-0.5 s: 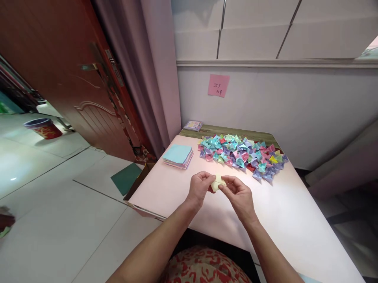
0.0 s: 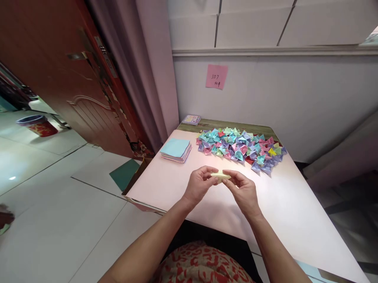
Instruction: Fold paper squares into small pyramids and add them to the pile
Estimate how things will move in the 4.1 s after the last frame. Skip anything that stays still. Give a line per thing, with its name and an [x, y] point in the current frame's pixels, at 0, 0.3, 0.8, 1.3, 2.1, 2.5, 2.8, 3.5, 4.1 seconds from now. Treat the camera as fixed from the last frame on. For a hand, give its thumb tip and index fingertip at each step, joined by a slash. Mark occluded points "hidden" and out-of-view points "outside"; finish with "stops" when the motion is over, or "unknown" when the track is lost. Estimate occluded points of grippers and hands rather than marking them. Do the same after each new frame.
left hand: [221, 178]/[219, 172] [221, 173]/[220, 173] [220, 173]/[215, 177] [222, 168]/[220, 170] stops
right hand: [224, 179]/[224, 172] [225, 175]/[225, 172] [220, 171]/[218, 170] [226, 168]/[224, 171] [227, 169]/[223, 167] [225, 172]/[223, 166] [225, 172]/[222, 167] [224, 172]/[220, 168] [223, 176]/[220, 171]

